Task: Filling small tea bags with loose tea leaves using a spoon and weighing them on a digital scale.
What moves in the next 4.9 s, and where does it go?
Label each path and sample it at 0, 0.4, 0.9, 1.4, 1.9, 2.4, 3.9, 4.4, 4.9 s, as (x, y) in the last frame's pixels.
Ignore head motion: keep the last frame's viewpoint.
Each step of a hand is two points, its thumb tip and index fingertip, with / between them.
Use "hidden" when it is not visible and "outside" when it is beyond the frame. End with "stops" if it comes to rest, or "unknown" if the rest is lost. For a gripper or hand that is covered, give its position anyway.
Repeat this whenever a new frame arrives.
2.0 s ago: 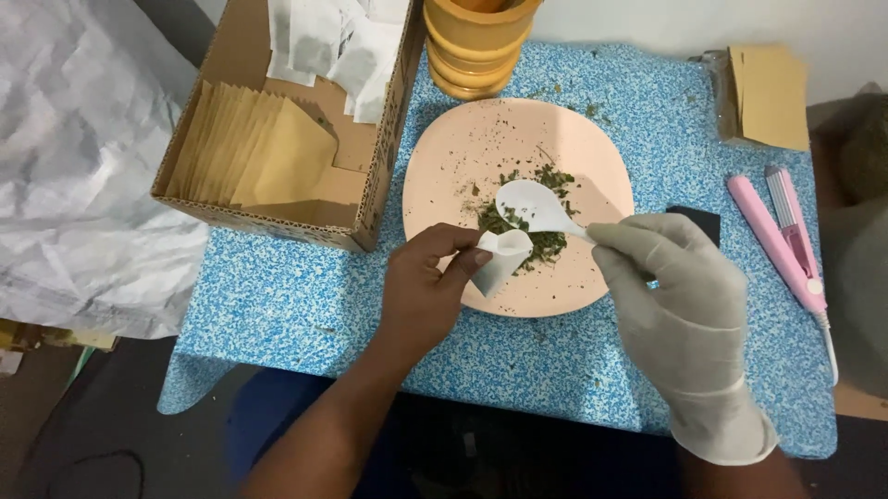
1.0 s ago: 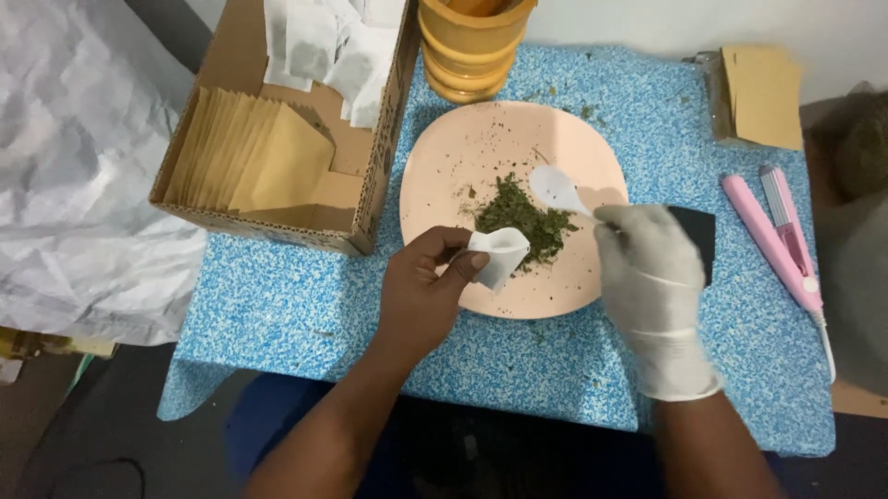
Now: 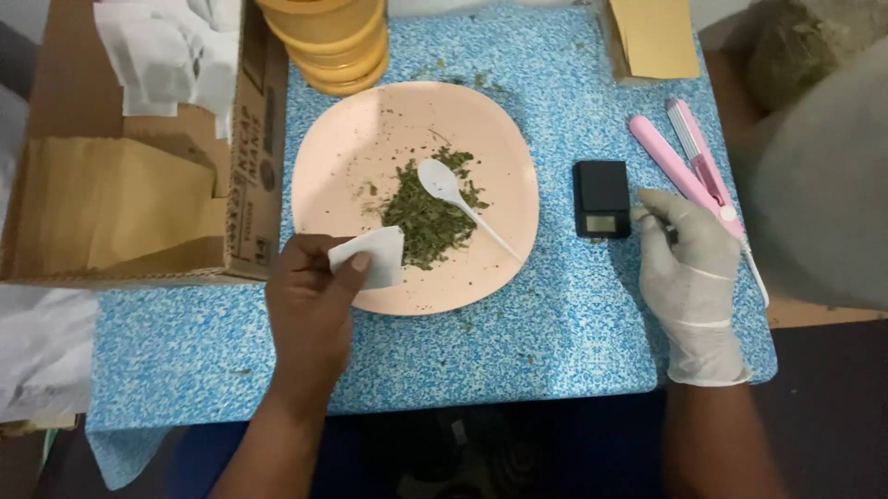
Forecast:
white tea bag: (370, 258) (371, 260) (416, 274) (435, 284) (533, 230) (639, 166) (612, 175) stops
left hand: (361, 256)/(345, 251) (363, 260)/(348, 247) (403, 270)/(395, 267) (420, 279)/(413, 277) (387, 272)/(387, 262) (387, 282)/(391, 268) stops
right hand: (651, 218)/(640, 193) (642, 221)/(631, 195) (524, 262)/(517, 240) (462, 300)/(467, 277) (523, 242)/(534, 232) (658, 182)/(664, 174) (639, 177)/(649, 166) (635, 179)/(646, 167) (630, 184)/(640, 171)

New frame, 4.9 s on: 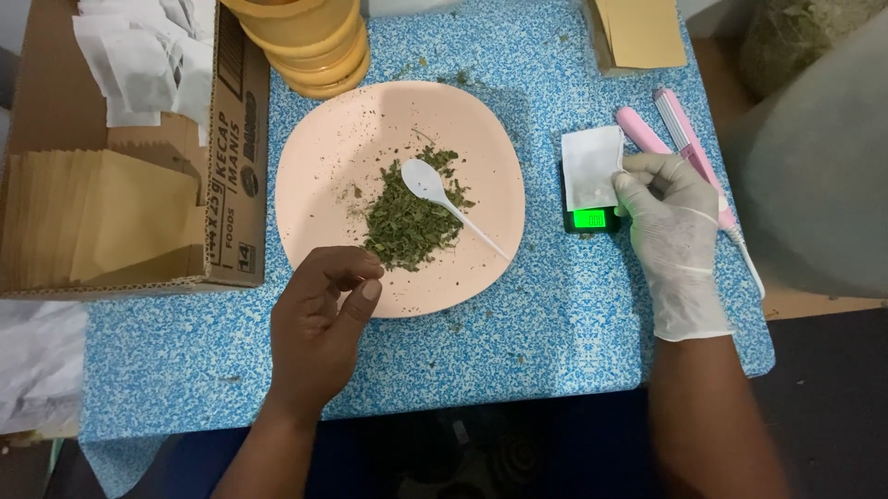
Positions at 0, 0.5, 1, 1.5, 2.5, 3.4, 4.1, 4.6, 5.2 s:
right hand: (615, 174)/(624, 160) (617, 172)/(632, 163) (639, 173)/(637, 159) (646, 167)/(639, 159) (646, 167)/(640, 159) (647, 169)/(639, 160) (643, 171)/(636, 163) (641, 173)/(635, 164) (620, 177)/(631, 160)

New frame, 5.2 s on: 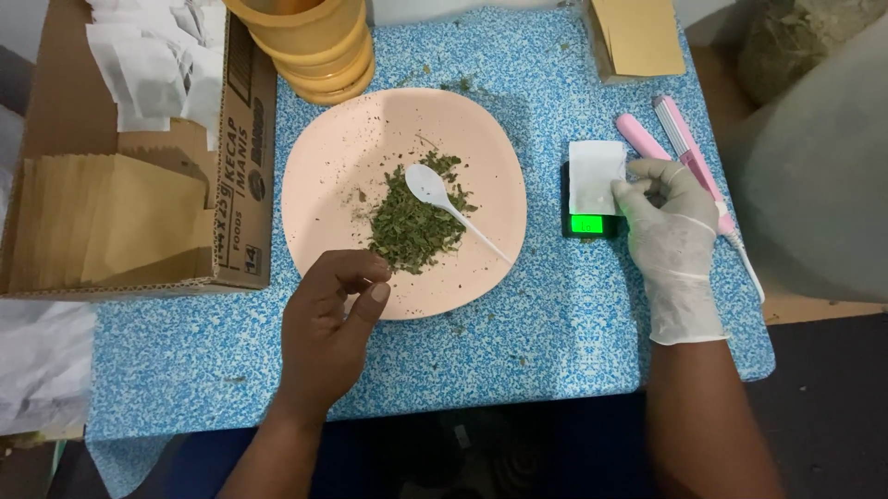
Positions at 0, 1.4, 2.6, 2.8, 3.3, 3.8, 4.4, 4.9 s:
white plastic spoon: (454, 211) (440, 208) (390, 231) (404, 229) (409, 232) (419, 231) (435, 226) (450, 221)
white tea bag: (597, 177) (353, 260) (379, 245) (385, 245) (390, 244) (391, 244) (387, 246) (384, 249)
left hand: (379, 284)/(382, 277) (314, 259)/(326, 261) (364, 284)/(346, 228) (364, 284)/(346, 238) stops
right hand: (620, 183)/(632, 166) (460, 219)/(461, 206) (499, 185)/(427, 221) (498, 193)/(437, 220) (479, 209)/(433, 224) (464, 220)/(439, 217) (477, 219)/(460, 209) (487, 217)/(475, 209)

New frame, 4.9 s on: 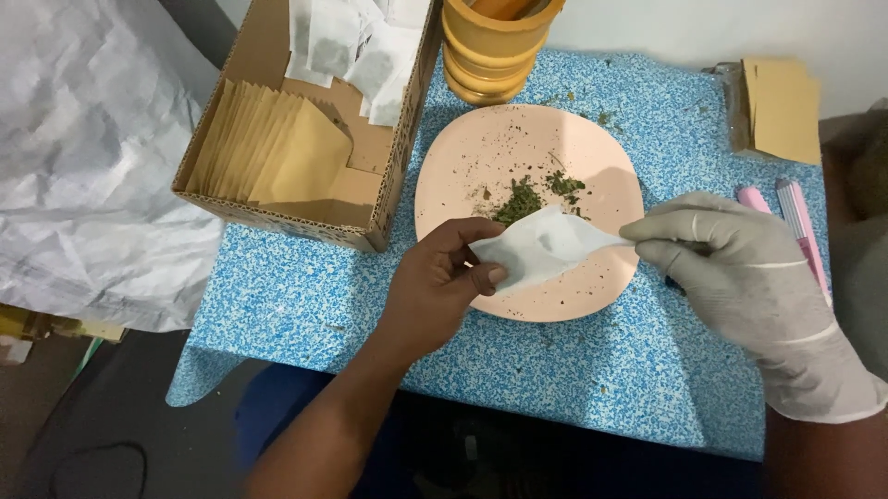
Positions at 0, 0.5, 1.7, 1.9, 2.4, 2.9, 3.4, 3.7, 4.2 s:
white plastic spoon: (608, 240) (632, 208) (585, 208) stops
white tea bag: (527, 248) (507, 232) (491, 233) (489, 229) (485, 228) (509, 253) (538, 272) (666, 239) (808, 217)
left hand: (500, 272)/(499, 234) (489, 264)/(482, 212) (503, 266)/(495, 232) (500, 259)/(493, 228) (496, 263)/(493, 223) (516, 287)/(514, 252) (549, 306)/(540, 258) (519, 275)/(518, 247) (525, 274)/(523, 254)
right hand: (639, 246)/(628, 236) (661, 220)/(647, 203) (665, 255)/(662, 239) (741, 280)/(740, 265) (741, 295)/(716, 280) (605, 297)/(611, 268) (571, 294)/(586, 261) (684, 253)/(710, 236) (822, 247)/(877, 216)

